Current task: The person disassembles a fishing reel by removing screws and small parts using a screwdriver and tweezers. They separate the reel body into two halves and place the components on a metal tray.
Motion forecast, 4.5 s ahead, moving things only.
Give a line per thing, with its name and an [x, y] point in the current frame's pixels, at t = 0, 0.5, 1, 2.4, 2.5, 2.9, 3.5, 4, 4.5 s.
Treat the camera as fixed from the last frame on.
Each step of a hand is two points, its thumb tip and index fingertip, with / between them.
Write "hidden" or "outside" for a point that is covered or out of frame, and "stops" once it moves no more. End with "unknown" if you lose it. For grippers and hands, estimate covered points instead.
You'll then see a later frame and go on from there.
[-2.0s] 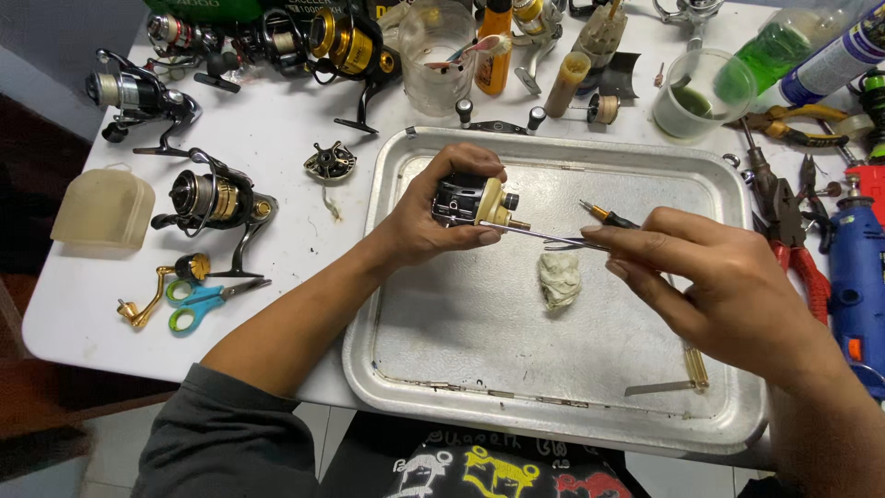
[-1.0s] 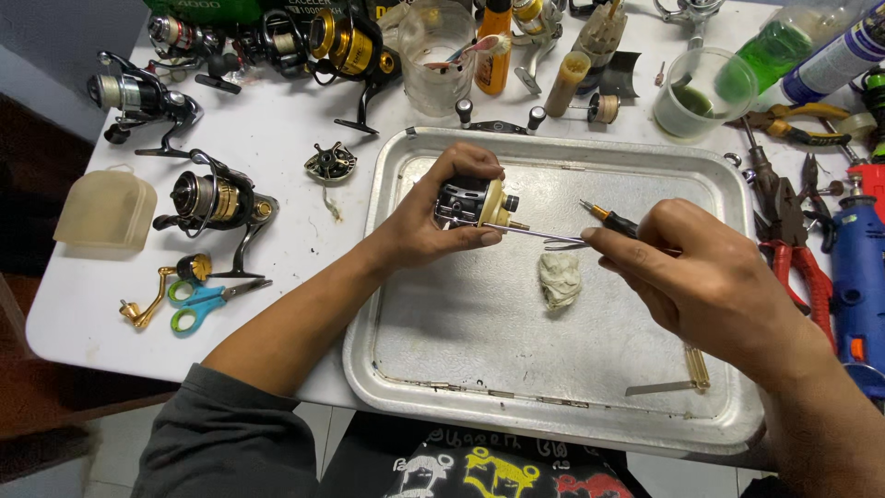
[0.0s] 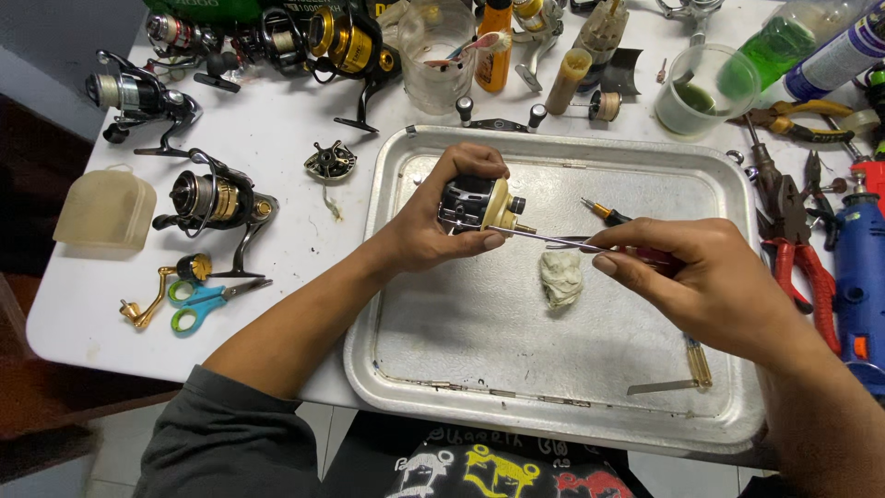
red-handled screwdriver: [589, 246] [583, 246] [582, 240] [578, 244] [575, 242] [583, 236] [587, 231] [587, 237] [587, 226]
right hand: [600, 268]/[593, 254] [608, 261]/[596, 250] [596, 254]/[581, 226] [598, 259]/[583, 243] [602, 249]/[579, 239] [629, 245]/[598, 223] [615, 245]/[619, 241] [612, 243]/[609, 250] [617, 226]/[600, 215]

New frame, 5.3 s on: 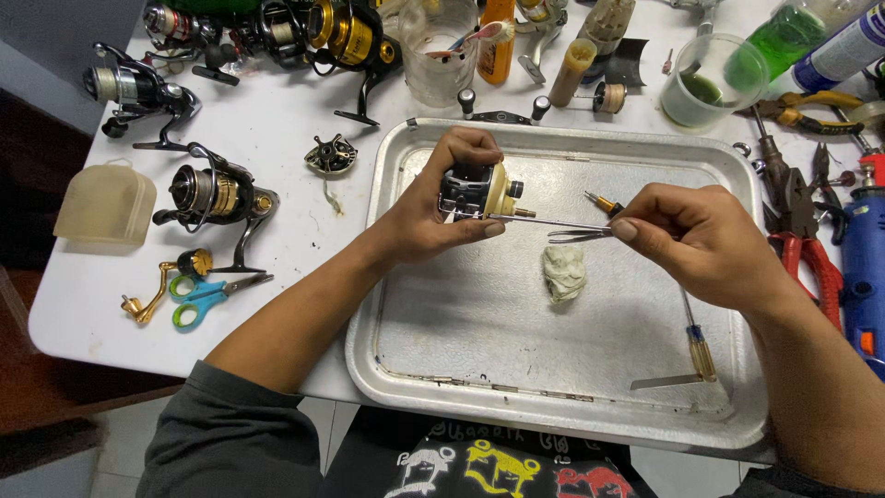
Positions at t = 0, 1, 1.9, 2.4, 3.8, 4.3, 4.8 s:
right hand: [617, 228]/[625, 243] [603, 234]/[615, 224] [614, 228]/[615, 241] [611, 227]/[600, 245] [606, 229]/[602, 244] [604, 223]/[606, 208] [612, 236]/[598, 222]

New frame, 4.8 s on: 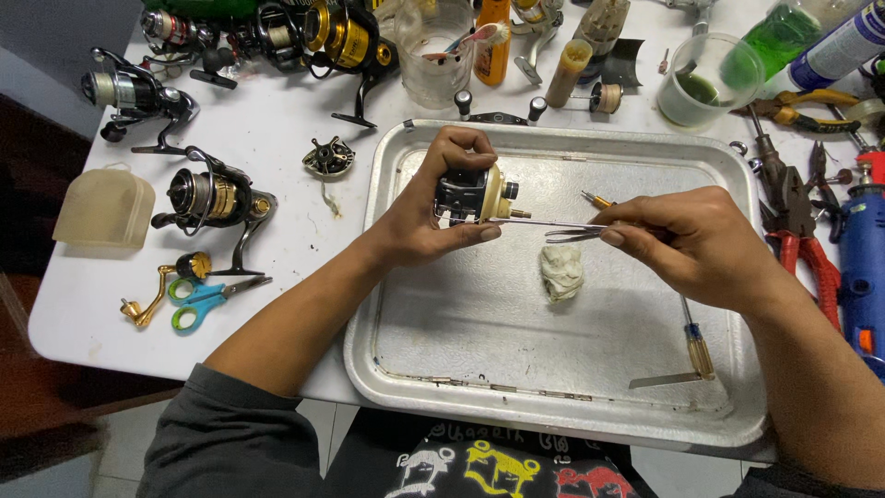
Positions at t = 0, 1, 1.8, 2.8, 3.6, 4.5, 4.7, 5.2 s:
black and cream baitcasting reel: [474, 195] [474, 226] [472, 191] [473, 184] [475, 189] [478, 196] stops
red-handled screwdriver: [586, 227] [577, 245] [585, 234] [585, 212] [588, 216] [587, 229] [587, 234] [580, 221]
left hand: [495, 231]/[487, 164] [459, 248]/[502, 205] [485, 222]/[490, 163] [495, 212]/[483, 155] [497, 218]/[488, 161] [498, 228]/[488, 171] stops
right hand: [609, 235]/[595, 221] [616, 258]/[596, 244] [612, 254]/[599, 232] [614, 212]/[596, 210] [620, 222]/[601, 214] [606, 249]/[582, 221] [602, 249]/[581, 232] [603, 228]/[572, 210]

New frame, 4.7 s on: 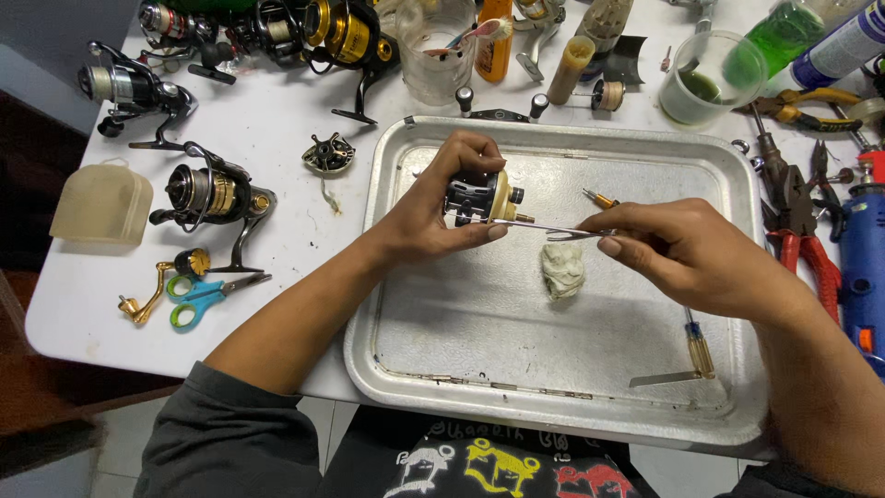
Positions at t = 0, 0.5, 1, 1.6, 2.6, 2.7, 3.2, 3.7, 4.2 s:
red-handled screwdriver: [589, 232] [582, 220] [593, 208] [587, 220] stops
left hand: [500, 229]/[493, 175] [500, 228]/[494, 171] [487, 219]/[480, 158] [489, 227]/[486, 161] stops
right hand: [604, 248]/[583, 231] [605, 227]/[575, 208] [622, 232]/[600, 203] [618, 231]/[593, 215] [624, 213]/[599, 209] [631, 208]/[600, 211] [615, 242]/[586, 222] [614, 243]/[590, 221] [613, 239]/[588, 210]

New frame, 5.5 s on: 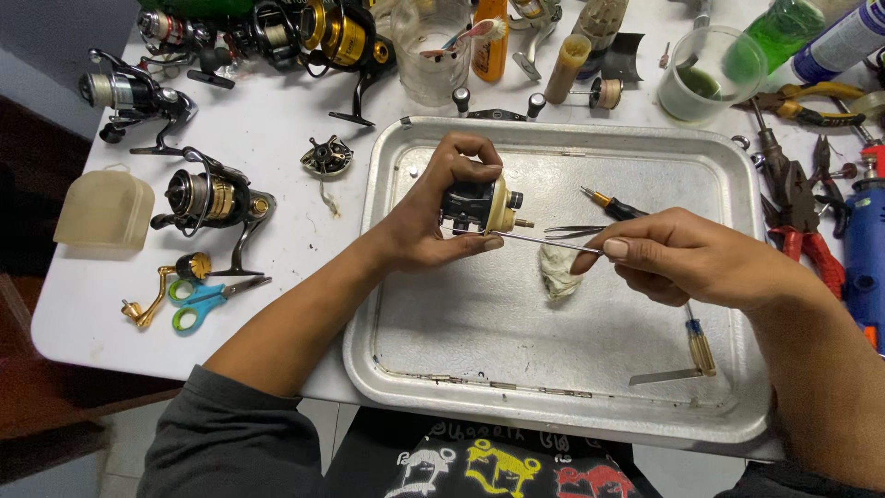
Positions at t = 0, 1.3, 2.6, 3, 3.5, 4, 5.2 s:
black and cream baitcasting reel: [480, 205] [476, 201] [475, 201] [479, 205] [468, 184] [479, 200] [490, 219]
red-handled screwdriver: [588, 249] [585, 243] [579, 245] [581, 248] [627, 194] [580, 251] [580, 251]
black and orange precision screwdriver: [619, 209] [619, 209] [619, 209] [619, 209] [619, 209] [634, 208] [591, 243]
left hand: [498, 240]/[494, 176] [493, 237]/[488, 171] [493, 237]/[488, 168] [496, 242]/[491, 175] [486, 211]/[478, 155] [499, 235]/[494, 175] [510, 254]/[518, 193]
right hand: [608, 247]/[576, 275] [604, 247]/[571, 254] [598, 251]/[568, 247] [601, 246]/[575, 274] [636, 209]/[634, 196] [620, 217]/[633, 198] [584, 266]/[567, 254]

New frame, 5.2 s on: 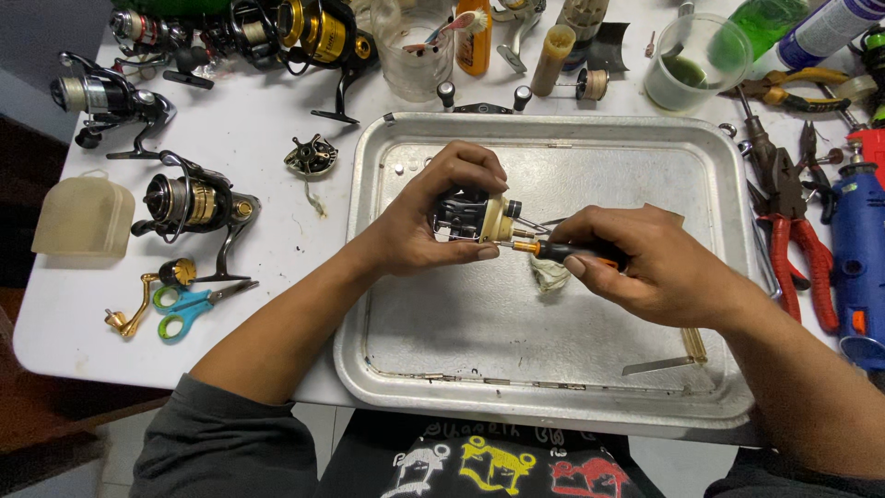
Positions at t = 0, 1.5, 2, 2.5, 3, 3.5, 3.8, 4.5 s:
black and cream baitcasting reel: [474, 217] [475, 217] [472, 222] [482, 262] [482, 267] [467, 238] [470, 243] [475, 244]
black and orange precision screwdriver: [557, 250] [554, 247] [556, 241] [528, 202] [505, 214] [466, 201] [466, 203] [482, 203]
left hand: [495, 253]/[501, 190] [495, 248]/[499, 187] [496, 250]/[501, 194] [489, 302]/[532, 246] [494, 304]/[528, 258] [485, 273]/[508, 224] [489, 277]/[511, 229] [490, 281]/[515, 234]
right hand: [571, 262]/[555, 250] [553, 263]/[547, 232] [555, 244]/[549, 224] [536, 210]/[544, 192] [538, 193]/[542, 188] [537, 331]/[527, 320] [519, 386]/[525, 378] [515, 365]/[497, 355]

